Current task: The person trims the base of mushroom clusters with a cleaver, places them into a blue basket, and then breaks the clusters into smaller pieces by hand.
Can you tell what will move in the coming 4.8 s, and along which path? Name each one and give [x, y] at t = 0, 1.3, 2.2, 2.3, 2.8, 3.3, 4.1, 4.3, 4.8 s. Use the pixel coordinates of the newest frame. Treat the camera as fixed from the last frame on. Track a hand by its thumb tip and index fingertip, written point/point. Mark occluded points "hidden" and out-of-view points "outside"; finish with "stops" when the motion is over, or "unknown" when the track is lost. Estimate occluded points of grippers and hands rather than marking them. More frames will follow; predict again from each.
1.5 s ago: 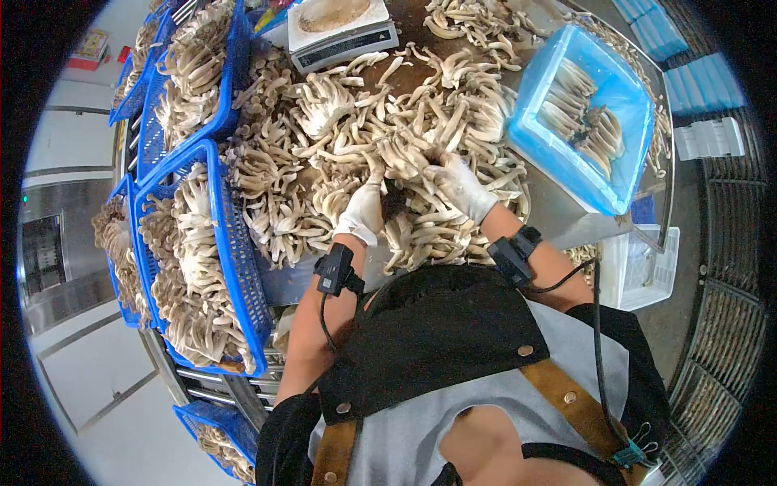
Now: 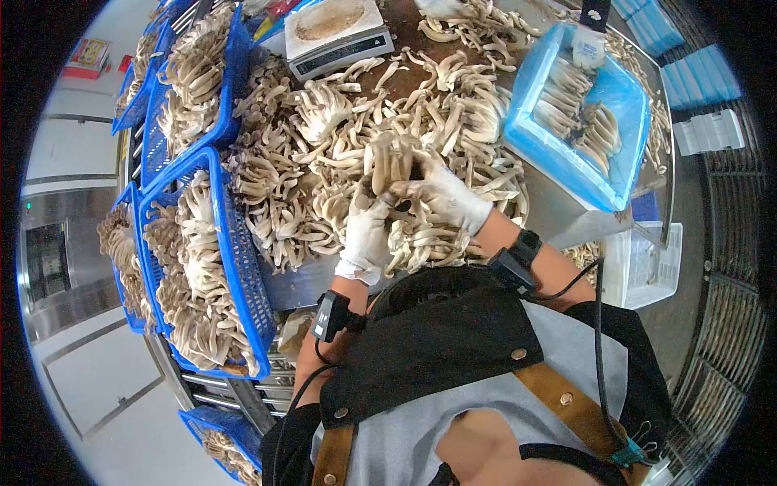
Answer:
bunch of pale mushroom stems: [391, 162] [389, 211] [367, 173] [364, 168] [387, 176] [405, 183] [414, 223] stops
left hand: [387, 189]/[382, 171] [362, 191]/[339, 172] [361, 191]/[353, 169] [360, 182]/[357, 168] [375, 196]/[393, 189] [409, 190]/[412, 183] [352, 178]/[322, 197] [341, 189]/[332, 188] [364, 211]/[376, 196]
right hand: [397, 185]/[390, 163] [452, 148]/[466, 122] [385, 171]/[387, 137] [386, 182]/[390, 151] [395, 184]/[398, 168] [412, 187]/[403, 173] [397, 167]/[396, 154] [500, 197]/[499, 183] [512, 160]/[514, 150]

